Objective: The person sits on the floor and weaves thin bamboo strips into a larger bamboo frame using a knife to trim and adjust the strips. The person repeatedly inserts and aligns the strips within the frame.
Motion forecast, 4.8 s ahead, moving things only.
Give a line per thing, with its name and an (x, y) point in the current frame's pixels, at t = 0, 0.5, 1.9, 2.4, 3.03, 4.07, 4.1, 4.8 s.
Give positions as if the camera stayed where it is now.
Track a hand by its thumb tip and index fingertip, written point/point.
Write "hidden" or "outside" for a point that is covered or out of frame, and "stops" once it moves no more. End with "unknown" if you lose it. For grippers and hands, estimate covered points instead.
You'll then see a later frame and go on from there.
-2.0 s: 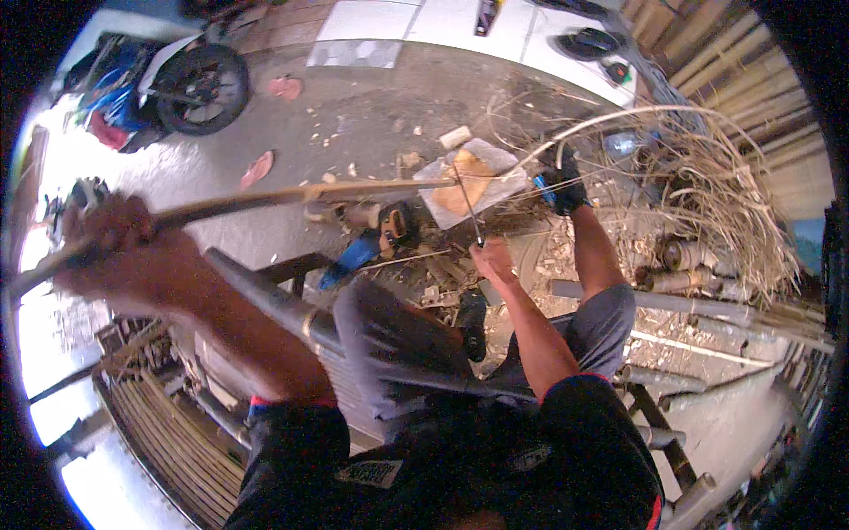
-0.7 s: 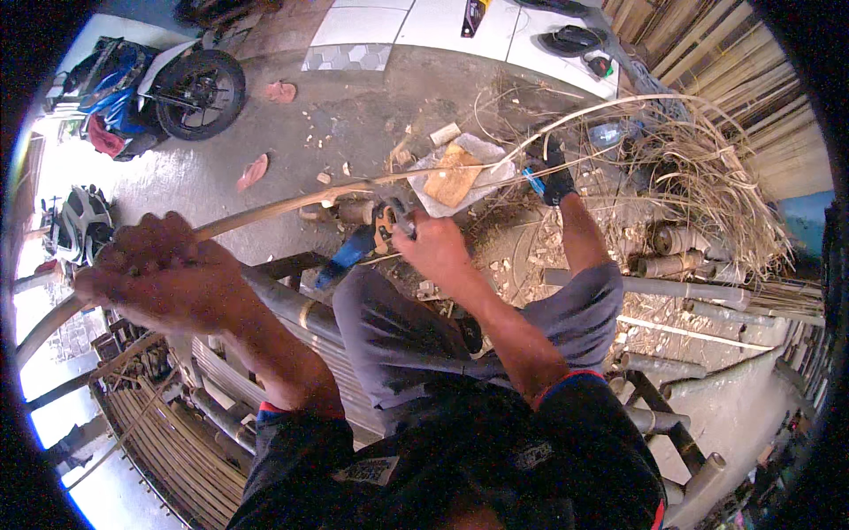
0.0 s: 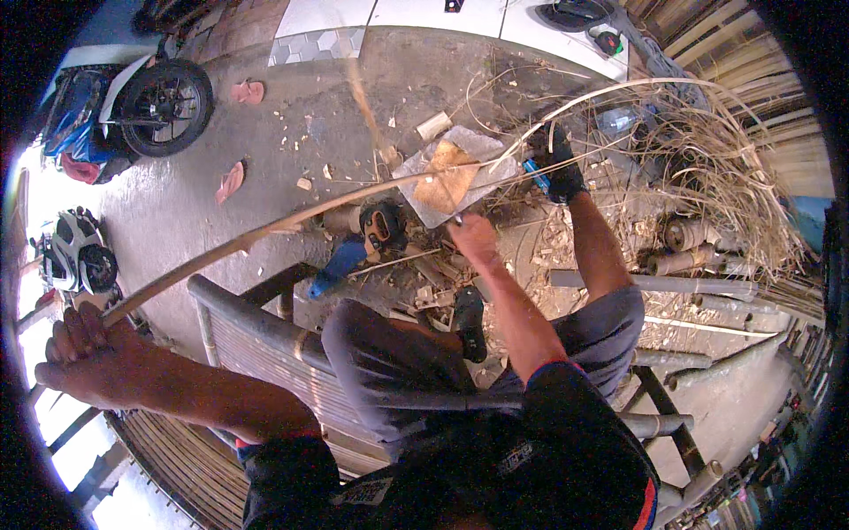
long knife with black handle: (443, 201) (458, 207) hidden hidden hidden outside hidden hidden
long bamboo strip: (225, 249) (214, 265) (554, 382) (720, 346) hidden outside outside outside
left hand: (48, 350)/(74, 358) (64, 353)/(85, 356) (279, 255)/(297, 241) (405, 253)/(391, 255) unknown
right hand: (443, 225)/(456, 225) (466, 245)/(476, 250) unknown

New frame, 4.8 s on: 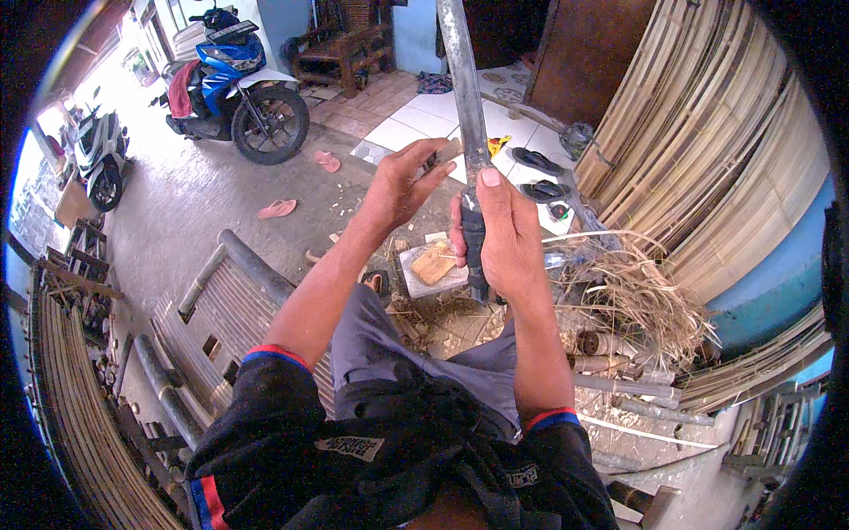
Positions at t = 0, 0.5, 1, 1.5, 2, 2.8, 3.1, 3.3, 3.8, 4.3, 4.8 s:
long knife with black handle: (474, 139) (470, 133) (474, 125) (466, 99) (470, 100) (624, 27) (428, 25) (533, 10) (460, 61) (526, 93) (534, 118)
long bamboo strip: (442, 155) (442, 154) (440, 144) (446, 133) (463, 130) (420, 80) (395, 105) (412, 99) (418, 86) (479, 116) (487, 145)
left hand: (450, 171)/(446, 147) (448, 170)/(442, 145) (419, 140)/(419, 93) (511, 12)/(525, 7) (523, 27)/(531, 25) (447, 113)/(434, 118) (397, 173)/(390, 174) (386, 181)/(380, 177) outside outside/(549, 6) (610, 31)/(568, 57)
right hand: (494, 167)/(461, 209) (484, 168)/(460, 205) (484, 153)/(459, 168) (472, 146)/(465, 130) (475, 150)/(473, 132) outside/(499, 15) outside/(427, 17) (456, 7)/(465, 37) (449, 74)/(447, 75) (518, 105)/(526, 103) (518, 114)/(515, 121)

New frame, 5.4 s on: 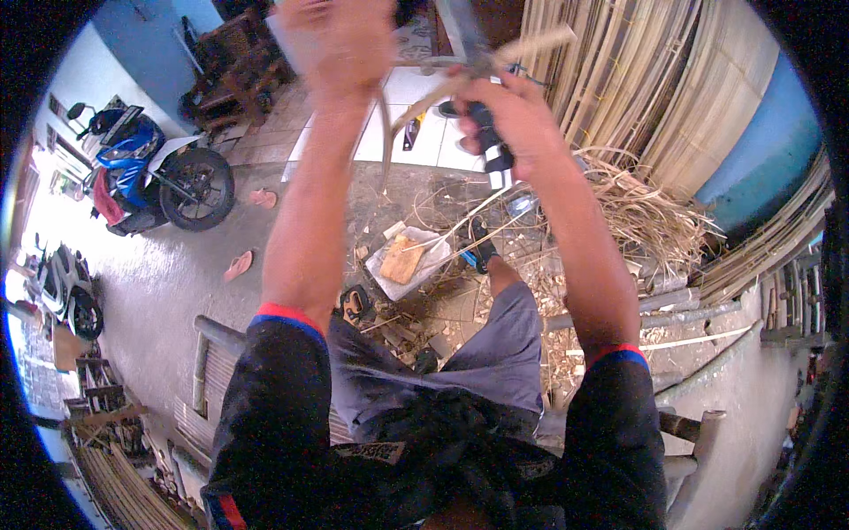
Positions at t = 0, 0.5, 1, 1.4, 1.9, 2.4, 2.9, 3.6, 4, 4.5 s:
long knife with black handle: (478, 66) (419, 95) (326, 222) (324, 224) (321, 168) (332, 144) (347, 214) (385, 159) (399, 147) (391, 223)
long bamboo strip: (385, 119) (285, 136) (227, 202) (225, 145) (231, 129) (232, 122) (284, 201) (379, 156) (389, 125) (347, 131)
left hand: outside outside/(208, 9) outside/(174, 8) (231, 123)/(232, 133) (232, 98)/(227, 109) (236, 97)/(232, 112) (235, 59)/(249, 84) outside/(346, 36) outside/(363, 24) (270, 30)/(285, 35)
right hand: (467, 94)/(456, 91) (408, 145)/(409, 148) (341, 249)/(356, 241) (323, 243)/(334, 253) (334, 205)/(348, 215) (332, 186)/(341, 194) (347, 233)/(360, 232) (389, 198)/(403, 185) (411, 179)/(426, 173) (405, 247)/(414, 248)

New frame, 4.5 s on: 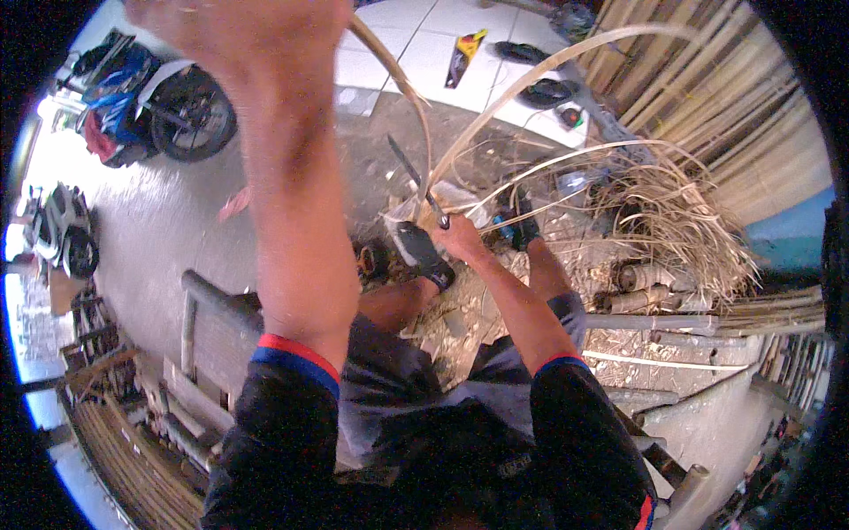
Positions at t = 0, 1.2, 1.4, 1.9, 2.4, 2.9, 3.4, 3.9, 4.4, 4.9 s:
long knife with black handle: (419, 183) (402, 201) (314, 158) (424, 211) (420, 192) (399, 229) (437, 231) (435, 243) (443, 225) (365, 242)
long bamboo strip: (398, 77) (314, 139) (320, 131) (337, 113) (312, 119) (300, 143) (318, 144) (298, 165) (241, 191) (252, 213)
right hand: (434, 218)/(444, 218) (411, 235)/(426, 235) (378, 221)/(395, 212) (414, 221)/(428, 223) (419, 228)/(431, 228) (413, 253)/(427, 252) (443, 262)/(452, 260) (433, 267)/(447, 262) (445, 270)/(458, 273) (376, 271)/(389, 263)

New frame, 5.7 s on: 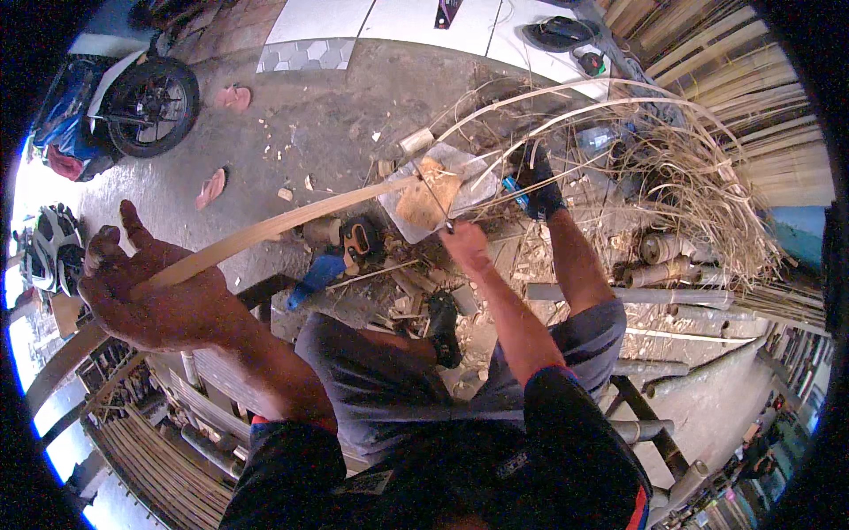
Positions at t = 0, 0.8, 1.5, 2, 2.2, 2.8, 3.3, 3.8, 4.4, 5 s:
long knife with black handle: (434, 199) (426, 216) (408, 209) (339, 203) (410, 209) (399, 212) (423, 212) (437, 186) (333, 222) (429, 223)
long bamboo strip: (225, 248) (239, 228) (179, 253) (165, 272) (165, 267) (226, 232) (210, 238) (165, 257) (161, 284) (159, 291)
left hand: (110, 280)/(87, 246) (126, 190)/(125, 202) (80, 298)/(137, 255) (89, 301)/(143, 277) (88, 298)/(142, 276) (71, 302)/(136, 280) (70, 290)/(130, 274) (90, 308)/(141, 247) (97, 315)/(152, 283) (103, 303)/(140, 270)
right hand: (432, 235)/(445, 228) (444, 240)/(457, 235) (412, 246)/(432, 236) (383, 257)/(401, 244) (416, 244)/(433, 236) (413, 235)/(426, 231) (440, 231)/(453, 233) (447, 242)/(460, 232) (386, 277)/(401, 260) (435, 255)/(447, 249)

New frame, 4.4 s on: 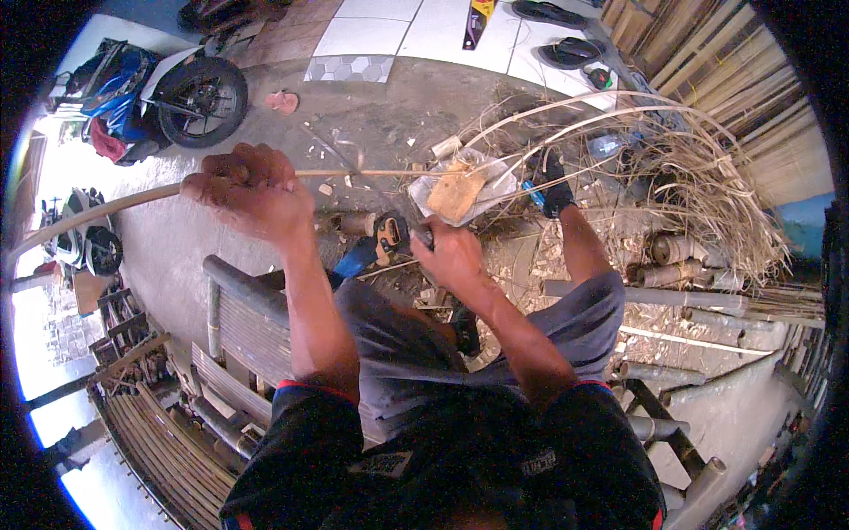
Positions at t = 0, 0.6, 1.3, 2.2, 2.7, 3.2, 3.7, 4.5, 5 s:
long knife with black handle: (374, 189) (454, 209) (465, 201) (441, 201) (472, 198) (454, 200) (583, 157) (456, 234) (452, 232)
long bamboo strip: (245, 178) (242, 183) (286, 150) (303, 155) (290, 157) (234, 235) (520, 230) (208, 184) (188, 249)
left hand: (182, 187)/(236, 178) (194, 175)/(227, 170) (161, 154)/(213, 152) (166, 152)/(221, 172) (164, 165)/(227, 169) (176, 254)/(191, 243) (443, 240)/(417, 225) (180, 190)/(246, 168) (112, 285)/(189, 210)
right hand: (415, 239)/(429, 227) (458, 237)/(470, 234) (479, 230)/(490, 231) (456, 227)/(471, 227) (481, 233)/(492, 233) (460, 239)/(472, 251) (567, 213)/(545, 230) (469, 287)/(484, 288) (461, 284)/(477, 282)

